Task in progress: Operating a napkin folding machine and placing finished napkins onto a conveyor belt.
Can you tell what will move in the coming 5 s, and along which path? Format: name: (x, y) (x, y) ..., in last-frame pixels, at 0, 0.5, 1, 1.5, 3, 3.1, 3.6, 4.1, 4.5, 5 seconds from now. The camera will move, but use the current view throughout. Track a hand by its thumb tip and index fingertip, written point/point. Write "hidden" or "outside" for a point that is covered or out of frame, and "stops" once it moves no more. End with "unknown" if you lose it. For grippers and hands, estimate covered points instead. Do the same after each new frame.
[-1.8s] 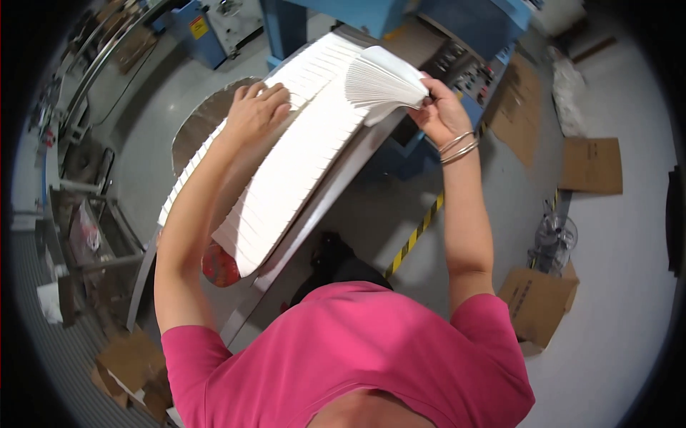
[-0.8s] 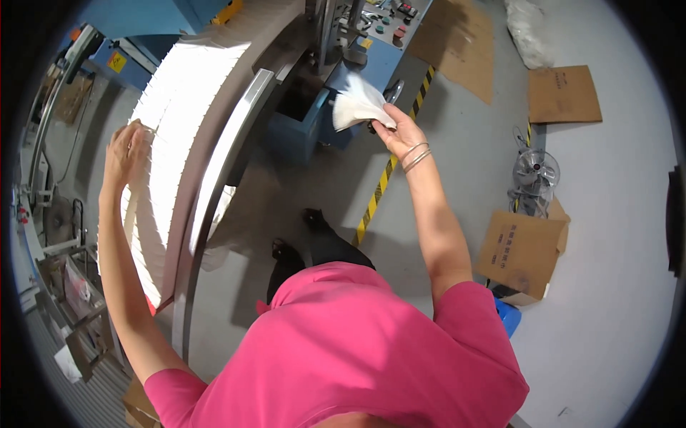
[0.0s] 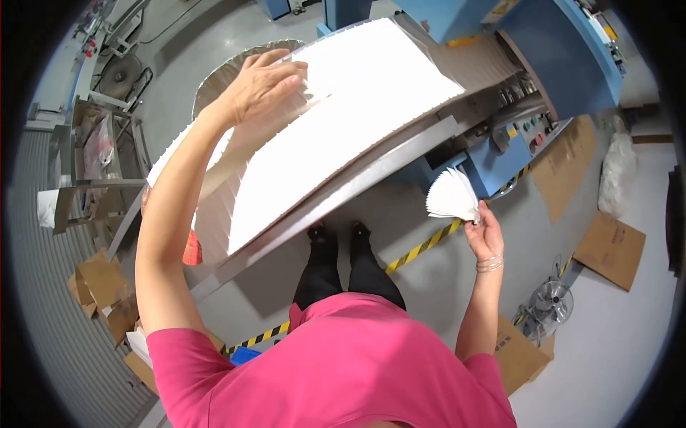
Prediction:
small fanned bundle of white napkins: (453, 196) (453, 175) (428, 206) (433, 222) (236, 327) (221, 336) (207, 342) (220, 345) (227, 342) (220, 321)
left hand: (302, 81)/(298, 78) (294, 83)/(299, 72) (386, 237)/(398, 227) (417, 224)/(431, 223) (236, 337)/(225, 330) (222, 344)/(210, 340) (208, 348)/(200, 342) (217, 350)/(210, 352) (221, 346)/(215, 346) (217, 329)/(207, 320)
right hand: (482, 209)/(481, 203) (470, 207)/(462, 197) (462, 220)/(444, 198) (446, 231)/(443, 224) (251, 328)/(235, 312) (229, 332)/(218, 323) (211, 341)/(204, 333) (215, 330)/(212, 325) (223, 334)/(218, 327) (220, 322)/(217, 303)

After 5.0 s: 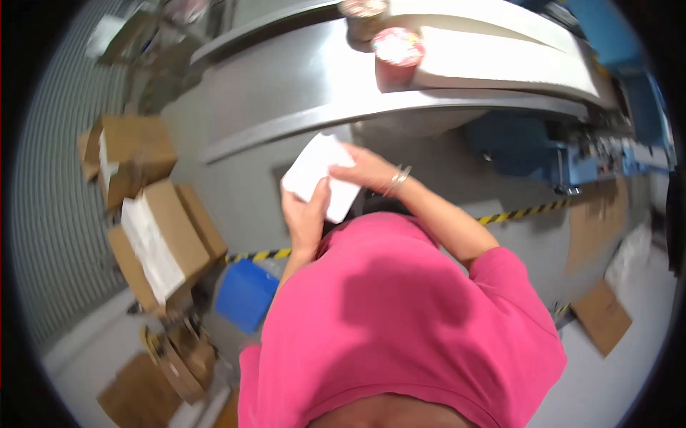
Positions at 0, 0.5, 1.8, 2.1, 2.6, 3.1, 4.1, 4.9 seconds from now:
small fanned bundle of white napkins: (324, 177) (319, 176) (144, 148) (133, 149) (136, 97) (156, 36) outside hidden
left hand: (321, 183)/(304, 171) (306, 173)/(305, 162) (121, 167)/(127, 160) (114, 162)/(119, 155) (125, 99)/(134, 91) (149, 35)/(152, 24) outside (262, 63)/(280, 62)
right hand: (326, 176)/(322, 159) (344, 180)/(345, 165) (151, 147)/(153, 148) (140, 144)/(145, 141) (144, 79)/(150, 77) (173, 25)/(174, 23) outside (190, 101)/(202, 99)

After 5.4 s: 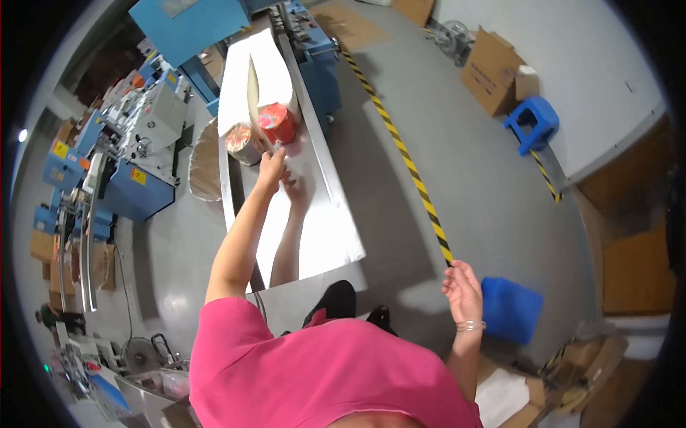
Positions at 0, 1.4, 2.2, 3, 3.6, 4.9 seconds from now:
long row of folded white napkins: (235, 91) (235, 91) (234, 93) (235, 96) (235, 99) (242, 193)
greenish can with patterned lid: (243, 143) (243, 149) (301, 183) stops
left hand: (282, 150)/(273, 153) (256, 146)/(225, 155) (221, 148)/(235, 157) (232, 137)/(230, 157) (234, 137)/(232, 157) (256, 304)/(261, 318)
right hand: (457, 269)/(452, 262) (243, 140)/(234, 142) (264, 108)/(249, 111) (233, 63)/(233, 64) (233, 63)/(232, 65) (240, 158)/(238, 148)

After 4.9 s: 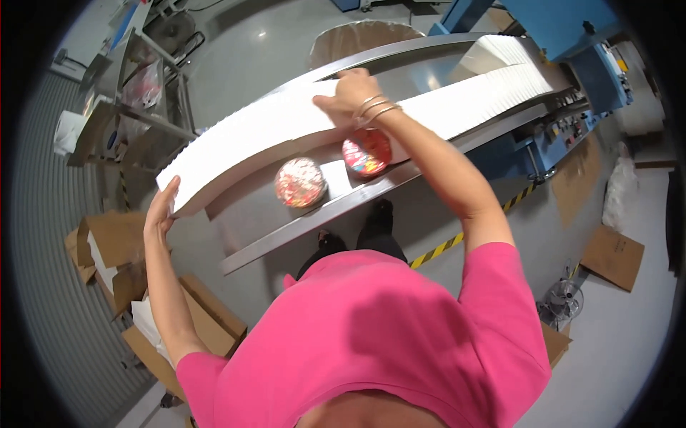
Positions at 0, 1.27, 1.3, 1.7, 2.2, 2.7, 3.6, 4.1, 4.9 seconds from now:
long row of folded white napkins: (252, 134) (267, 132) (268, 132) (271, 130) (246, 145) (225, 164) (158, 112) (152, 27) (105, 50)
greenish can with patterned lid: (300, 184) (449, 69) (450, 68) (463, 57) (463, 57) (463, 57) (463, 57) hidden hidden
left hand: (176, 178)/(178, 177) (172, 187)/(175, 183) (172, 187)/(175, 184) (172, 182)/(178, 184) (184, 173)/(195, 172) (185, 191)/(186, 179) (112, 150)/(117, 132) (115, 60)/(118, 54) (99, 81)/(97, 88)
right hand: (316, 102)/(342, 89) (444, 73)/(460, 55) (446, 71)/(461, 54) (390, 71)/(414, 77) (330, 86)/(354, 106) (286, 125)/(299, 121) (192, 112)/(214, 90) (184, 0)/outside (125, 31)/(128, 32)

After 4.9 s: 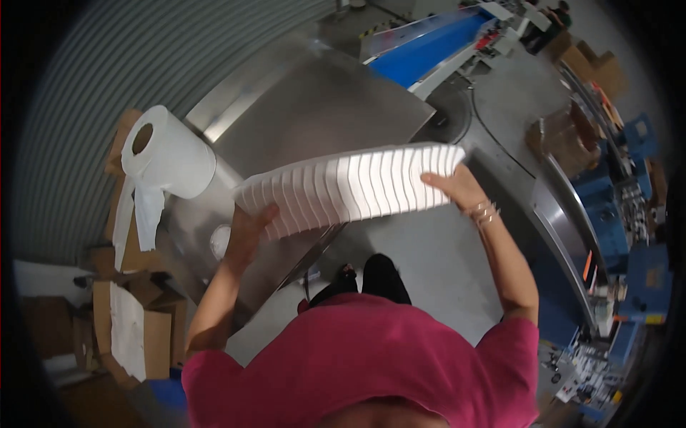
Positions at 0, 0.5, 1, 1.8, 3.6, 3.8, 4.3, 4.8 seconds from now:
long row of folded white napkins: (352, 187) (317, 138) (327, 143) (319, 162) (326, 137) (325, 138) (331, 129) (333, 132)
small stack of white napkins: hidden hidden (380, 68) (390, 62) (458, 1) (458, 1) hidden hidden
small stack of white napkins: hidden hidden hidden hidden (386, 60) (386, 68) outside outside
small stack of white napkins: hidden hidden hidden hidden hidden hidden (398, 30) outside
left hand: (273, 206)/(264, 188) (268, 170)/(259, 192) (268, 199)/(248, 214) (263, 205)/(244, 220) (266, 204)/(253, 213) (267, 201)/(253, 211) unknown
right hand: (423, 178)/(424, 164) (361, 102)/(377, 106) (366, 90)/(373, 95) (395, 74)/(387, 82) (374, 81)/(366, 93) (378, 85)/(372, 93) (374, 79)/(369, 92) (380, 80)/(373, 96)

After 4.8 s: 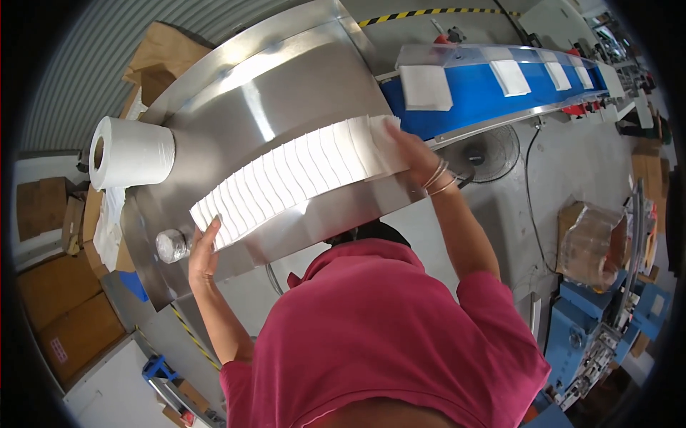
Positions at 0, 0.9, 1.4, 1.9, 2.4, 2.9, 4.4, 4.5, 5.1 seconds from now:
long row of folded white napkins: (295, 173) (294, 172) (301, 168) (301, 166) (312, 159) (318, 157) (323, 151) stops
small stack of white napkins: hidden (383, 128) (406, 93) (476, 79) (476, 79) (476, 79) hidden hidden hidden
small stack of white napkins: hidden hidden hidden (393, 125) (591, 75) (591, 75) (591, 75) (591, 75) hidden
small stack of white napkins: hidden hidden hidden hidden (399, 118) (581, 72) stops
small stack of white napkins: hidden hidden hidden hidden hidden hidden (393, 119) (393, 116) (411, 100)
right hand: (389, 122)/(376, 133) (376, 124)/(368, 129) (398, 120)/(388, 119) (389, 132)/(392, 128) (388, 113)/(376, 122) (398, 108)/(384, 118) (389, 110)/(378, 120) (383, 113)/(377, 123) (415, 99)/(401, 105)

